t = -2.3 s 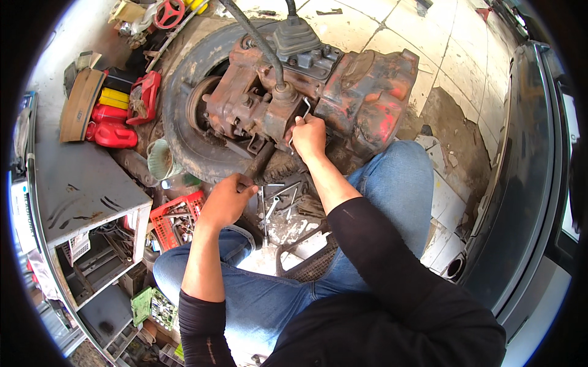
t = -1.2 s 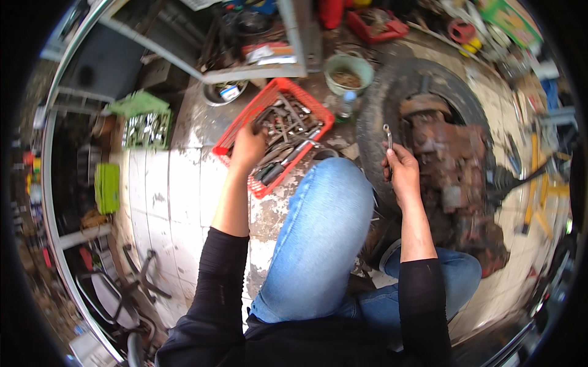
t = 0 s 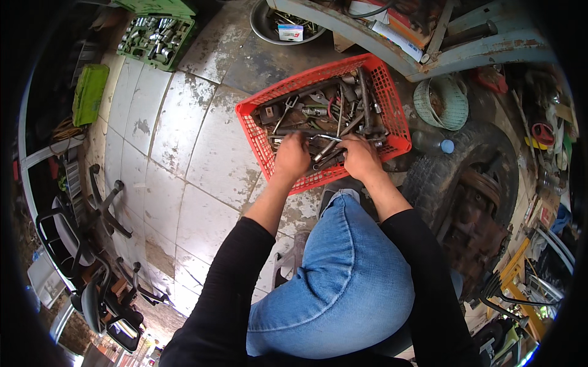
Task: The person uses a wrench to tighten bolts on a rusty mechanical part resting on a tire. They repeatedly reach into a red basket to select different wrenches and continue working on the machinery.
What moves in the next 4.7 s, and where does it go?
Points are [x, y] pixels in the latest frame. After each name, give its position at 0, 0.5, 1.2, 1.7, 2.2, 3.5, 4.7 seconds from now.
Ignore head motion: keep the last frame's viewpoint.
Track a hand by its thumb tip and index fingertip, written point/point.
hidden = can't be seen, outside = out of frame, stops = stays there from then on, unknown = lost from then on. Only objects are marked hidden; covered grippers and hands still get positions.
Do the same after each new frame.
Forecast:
shiny silver offset ring wrench: [329, 138] [358, 155] hidden hidden hidden hidden hidden
dull steel ring wrench: hidden hidden [462, 276] [447, 292] [446, 283] [438, 277] [440, 288]
left hand: [308, 145]/[304, 135] [300, 126]/[296, 120] [469, 256]/[453, 244] [474, 323]/[488, 301] [450, 280]/[455, 264] [446, 284]/[452, 266] [447, 276]/[443, 269]
right hand: [348, 153]/[339, 146] [380, 159]/[373, 151] [463, 294]/[465, 275] [442, 296]/[440, 291] [437, 284]/[439, 282] [434, 277]/[437, 269] [427, 300]/[442, 300]

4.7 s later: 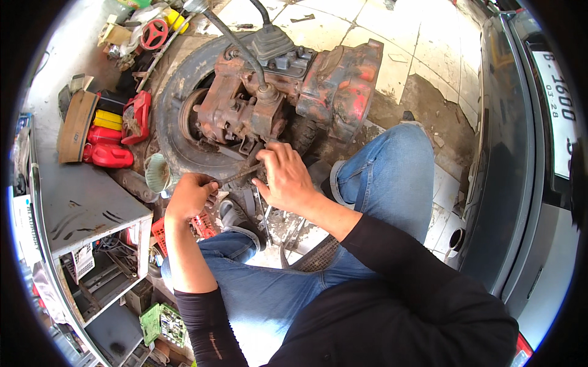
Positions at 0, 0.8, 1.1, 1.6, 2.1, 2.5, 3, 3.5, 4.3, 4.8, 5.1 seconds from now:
dull steel ring wrench: [240, 174] [294, 118] [292, 116] [289, 113] [289, 107] [289, 108] [294, 109] [240, 134] [196, 215] [196, 242] [205, 236]
left hand: [217, 184]/[218, 186] [214, 166]/[211, 165] [213, 169]/[210, 169] [219, 174]/[216, 171] [220, 176]/[216, 171] [222, 177]/[216, 171] [222, 176]/[217, 166] [149, 205]/[146, 194] [235, 263]/[227, 266] [216, 249]/[203, 257] [218, 244]/[213, 251]
right hand: [259, 182]/[261, 155] [291, 127]/[296, 111] [287, 123]/[294, 107] [285, 128]/[294, 107] [279, 127]/[295, 106] [276, 130]/[296, 107] [290, 139]/[299, 106] [241, 154]/[236, 147] [200, 213]/[200, 211] [199, 239]/[195, 236] [208, 229]/[205, 226]

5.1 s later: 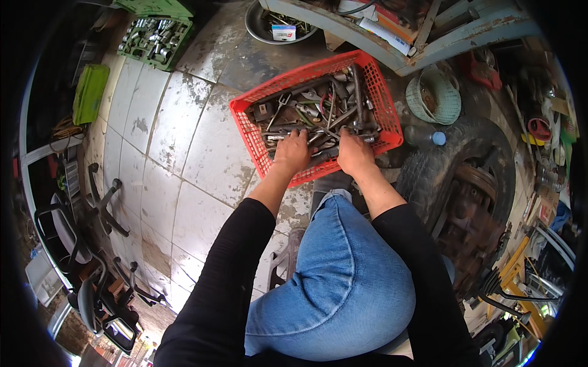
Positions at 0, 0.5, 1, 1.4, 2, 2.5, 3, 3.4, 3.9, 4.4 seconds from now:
shiny silver offset ring wrench: [357, 137] [363, 130] [364, 142] [364, 139] [339, 135] [348, 115] stops
dull steel ring wrench: [333, 134] [373, 122] [372, 134] [371, 136] [342, 132] [379, 121] [384, 137] [380, 136] [357, 138] [361, 132]
dark steel ring wrench: hidden hidden hidden hidden hidden hidden hidden hidden [309, 128] [297, 130]
left hand: [316, 148]/[301, 134] [270, 127]/[265, 121] [328, 125]/[314, 114] [299, 116]/[292, 117] [300, 143]/[292, 118] [301, 138]/[293, 120] [280, 126]/[283, 115] [284, 130]/[285, 119] [299, 145]/[291, 127] [300, 137]/[294, 136]
right hand: [346, 148]/[347, 138] [375, 138]/[377, 126] [375, 150]/[378, 137] [373, 153]/[377, 139] [352, 145]/[352, 131] [382, 131]/[388, 119] [389, 149]/[391, 136] [386, 148]/[387, 136] [363, 148]/[365, 139] [365, 144]/[368, 135]

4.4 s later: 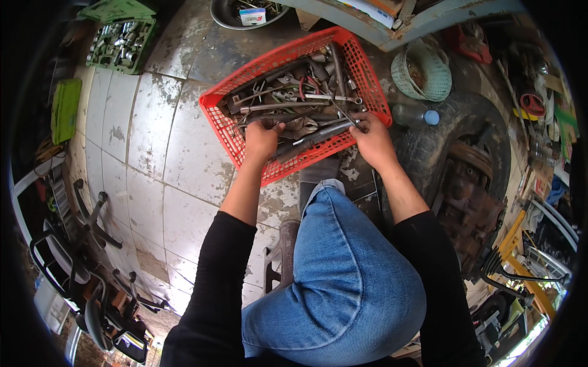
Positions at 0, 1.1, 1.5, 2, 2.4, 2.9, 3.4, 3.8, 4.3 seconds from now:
dark steel ring wrench: [277, 118] [444, 202] [446, 266] [451, 258] [448, 256] [447, 249] [455, 264] [462, 262] [453, 268]
left hand: [281, 126]/[276, 125] [424, 190]/[429, 166] [487, 341]/[498, 307] [463, 262]/[458, 239] [468, 260]/[463, 238] [463, 256]/[460, 236] [461, 257]/[458, 234] [459, 259]/[456, 237] [459, 268]/[458, 244]
right hand: [351, 128]/[354, 118] [441, 211]/[447, 196] [442, 263]/[443, 257] [449, 261]/[451, 257] [447, 259]/[450, 254] [443, 251]/[450, 248] [457, 259]/[456, 260] [466, 263]/[468, 266] [450, 266]/[450, 265]

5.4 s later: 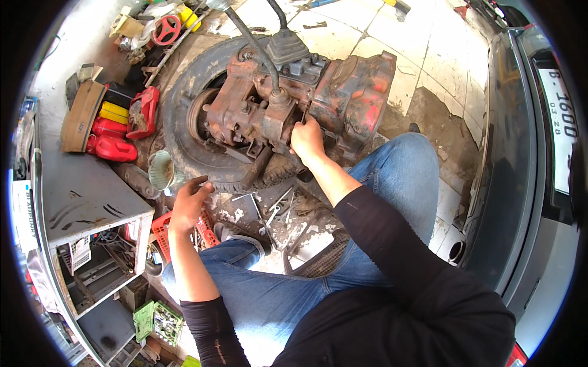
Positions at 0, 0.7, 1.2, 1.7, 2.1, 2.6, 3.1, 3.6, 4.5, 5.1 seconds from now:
right hand: [297, 121]/[294, 117] [296, 118]/[299, 109] [295, 123]/[296, 112] [296, 123]/[294, 115] [294, 121]/[292, 122] [302, 125]/[301, 114] [294, 120]/[294, 122] [294, 130]/[301, 112] [291, 122]/[291, 115] [301, 133]/[303, 110]

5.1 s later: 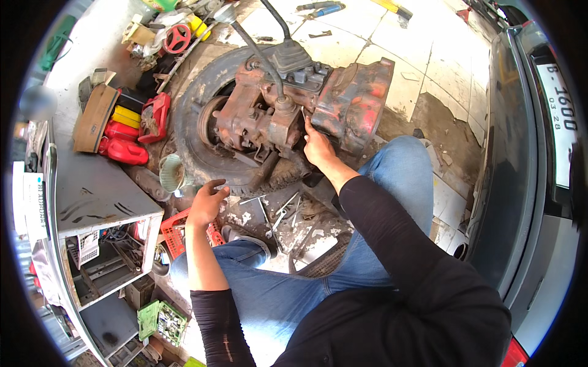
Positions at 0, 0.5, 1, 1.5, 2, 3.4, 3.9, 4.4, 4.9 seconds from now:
dark steel ring wrench: [304, 117] [302, 123] [302, 119] [303, 120] [309, 118] [276, 155] [300, 122] [297, 112] [294, 109]
left hand: [228, 189]/[224, 183] [226, 191]/[224, 183] [231, 187]/[227, 181] [230, 191]/[227, 183] [231, 185]/[229, 176] [262, 176]/[277, 189] [256, 183]/[266, 187] [259, 185]/[267, 189] [274, 132]/[259, 128]
right hand: [307, 140]/[309, 117] [302, 134]/[305, 121] [298, 128]/[303, 117] [301, 135]/[306, 119] [310, 136]/[311, 120] [283, 132]/[270, 140] [298, 124]/[297, 131] [291, 122]/[287, 127] [290, 107]/[285, 112]

